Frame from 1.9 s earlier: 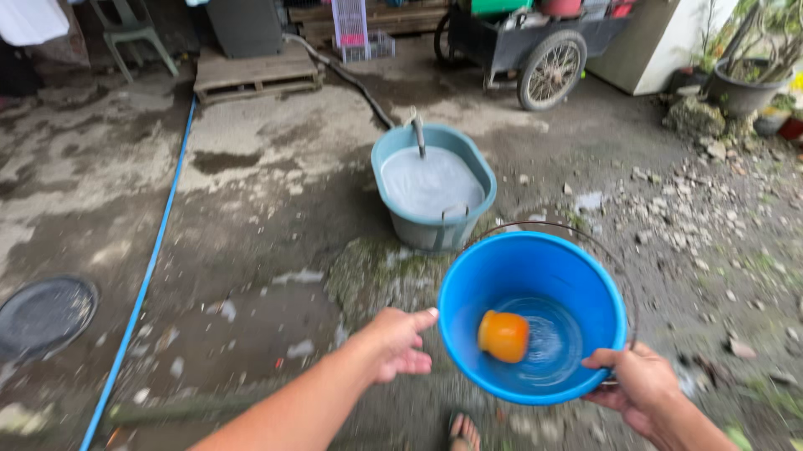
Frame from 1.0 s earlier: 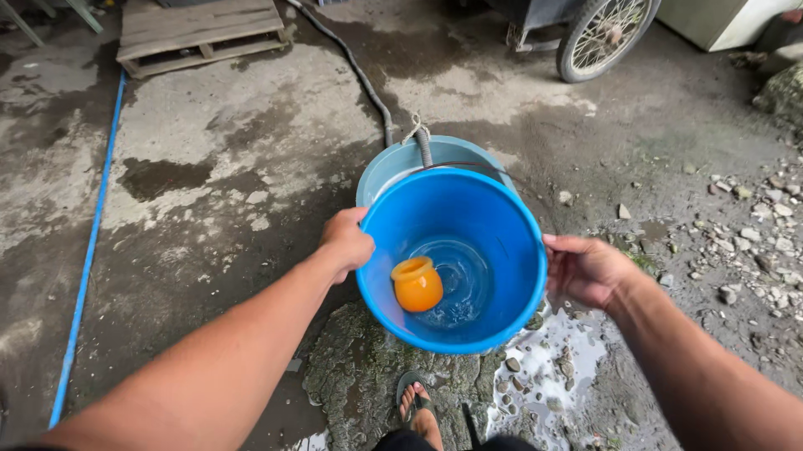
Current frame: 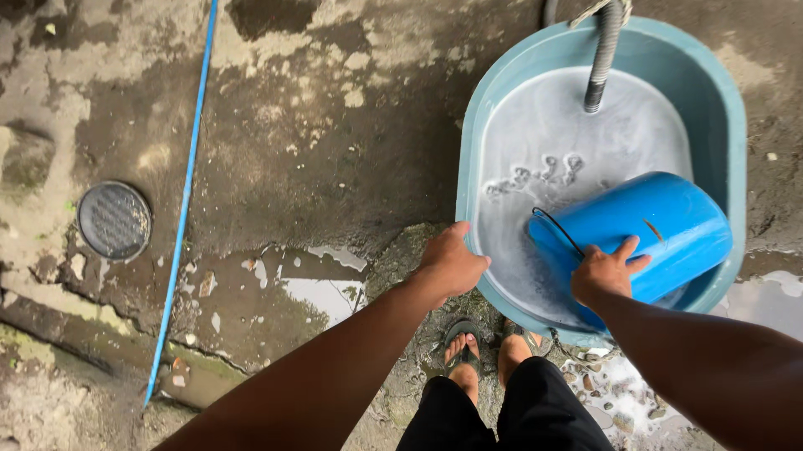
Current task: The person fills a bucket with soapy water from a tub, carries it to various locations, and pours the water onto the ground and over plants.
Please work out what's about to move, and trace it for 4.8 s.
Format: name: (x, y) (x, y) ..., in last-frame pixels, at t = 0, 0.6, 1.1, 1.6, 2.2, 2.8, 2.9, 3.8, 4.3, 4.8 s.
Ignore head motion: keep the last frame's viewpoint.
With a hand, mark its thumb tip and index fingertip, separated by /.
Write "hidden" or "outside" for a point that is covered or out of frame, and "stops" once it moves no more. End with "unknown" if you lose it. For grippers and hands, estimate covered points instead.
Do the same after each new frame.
blue plastic bucket: (634, 241) (607, 234) (572, 249) (578, 236) (603, 254) outside outside hidden hidden hidden
left hand: (486, 261)/(465, 226) (484, 307)/(466, 276) (495, 315)/(478, 291) (528, 258)/(519, 249) (549, 223)/(544, 221) (802, 224)/(756, 231) outside unknown
right hand: (587, 267)/(585, 254) (568, 264)/(564, 255) (585, 247)/(597, 249) (616, 270)/(621, 271) (652, 311)/(665, 313) outside outside unknown

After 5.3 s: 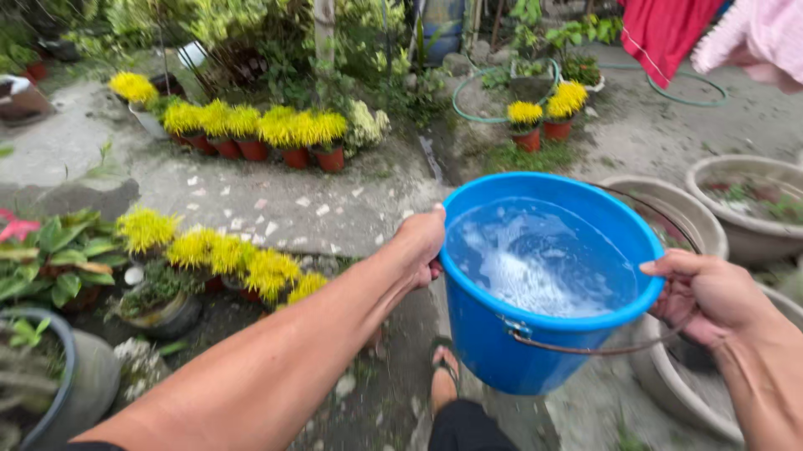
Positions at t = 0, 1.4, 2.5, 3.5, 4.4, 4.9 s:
blue plastic bucket: (546, 276) (307, 1) (124, 98) (86, 41) (112, 21) (50, 38)
left hand: (439, 204)/(445, 242) outside (68, 53)/(74, 58) (25, 22)/(37, 30) outside outside
right hand: (649, 261)/(642, 262) outside (174, 100)/(176, 105) (123, 27)/(128, 24) (167, 32)/(165, 28) (115, 48)/(111, 47)

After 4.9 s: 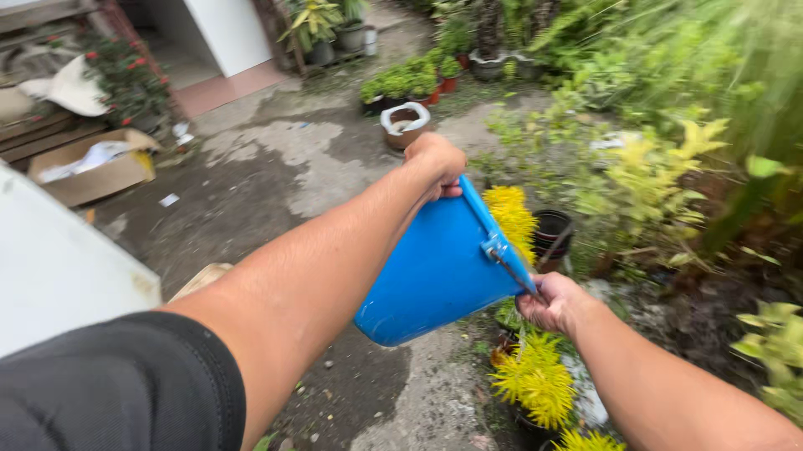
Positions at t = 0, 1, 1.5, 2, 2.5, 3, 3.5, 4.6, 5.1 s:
blue plastic bucket: (442, 263) outside outside hidden hidden hidden hidden hidden hidden
left hand: (453, 165)/(457, 166) outside outside unknown
right hand: (525, 275)/(521, 279) (275, 432)/(289, 421) outside unknown

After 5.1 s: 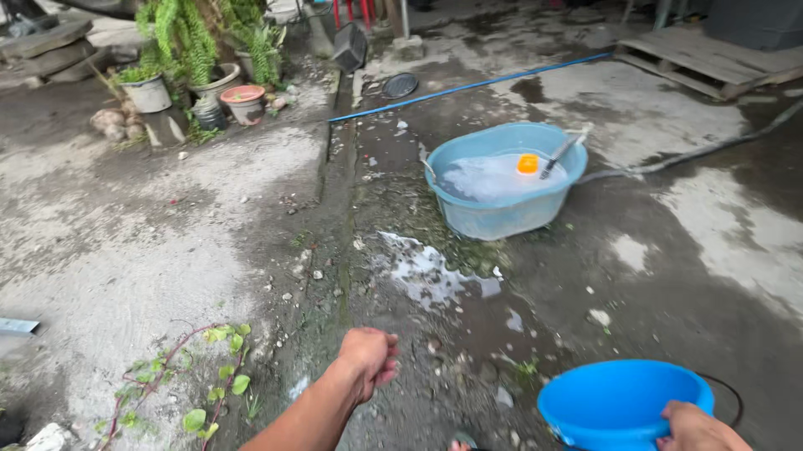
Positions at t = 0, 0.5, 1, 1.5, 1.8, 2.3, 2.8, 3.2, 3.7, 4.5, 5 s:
blue plastic bucket: (624, 408) (515, 209) (511, 151) (522, 176) (513, 182) (496, 190) (497, 165) (496, 153) (345, 155) (350, 125) (300, 132)
left hand: (397, 341)/(395, 343) (420, 205)/(420, 206) (434, 165)/(432, 165) (454, 184)/(453, 186) (457, 191)/(456, 192) (450, 200)/(450, 201) (473, 183)/(473, 196) (466, 169)/(465, 183) (317, 184)/(318, 196) (332, 148)/(331, 158) (294, 167)/(304, 166)
right hand: (675, 398)/(690, 410) (552, 202)/(557, 205) (515, 141)/(526, 143) (502, 188)/(517, 192) (496, 205)/(504, 206) (489, 198)/(495, 196) (516, 155)/(519, 157) (506, 126)/(508, 125) (344, 124)/(349, 122) (349, 100)/(352, 97) (275, 106)/(278, 103)

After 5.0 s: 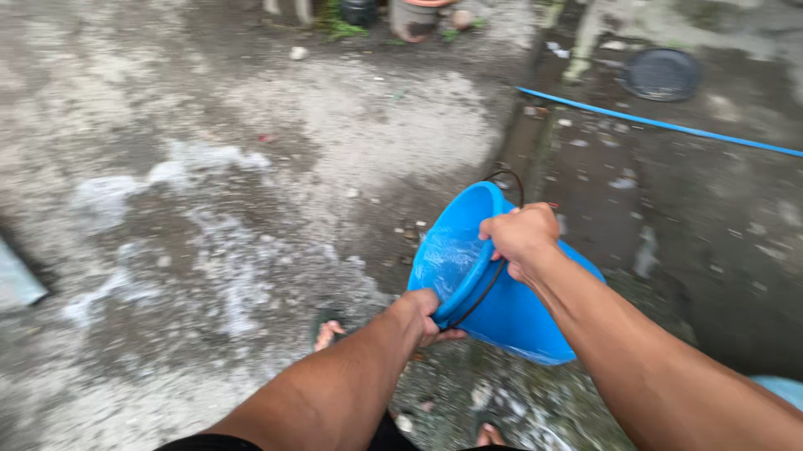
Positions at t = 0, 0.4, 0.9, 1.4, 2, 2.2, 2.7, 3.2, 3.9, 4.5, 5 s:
blue plastic bucket: (496, 276) (245, 151) (314, 79) (447, 78) outside outside outside outside outside outside outside
left hand: (444, 298)/(462, 300) (207, 180)/(209, 183) (258, 88)/(246, 95) (411, 117)/(417, 113) (213, 37)/(213, 32) outside outside outside outside outside outside
right hand: (482, 228)/(494, 233) (256, 111)/(262, 114) (346, 54)/(351, 56) (439, 11)/(448, 11) outside outside outside outside outside outside outside

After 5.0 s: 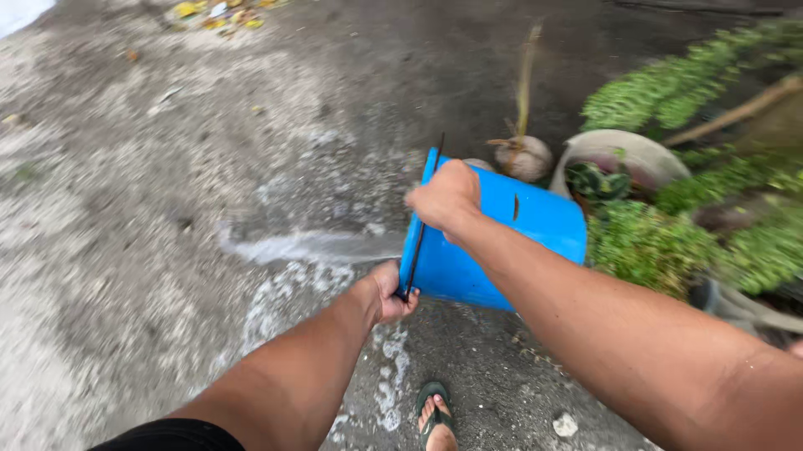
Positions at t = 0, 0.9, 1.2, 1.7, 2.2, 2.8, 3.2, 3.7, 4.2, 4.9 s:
blue plastic bucket: (494, 236) outside outside hidden hidden hidden hidden hidden hidden hidden
left hand: (412, 262)/(415, 271) outside unknown
right hand: (415, 199)/(434, 202) outside unknown

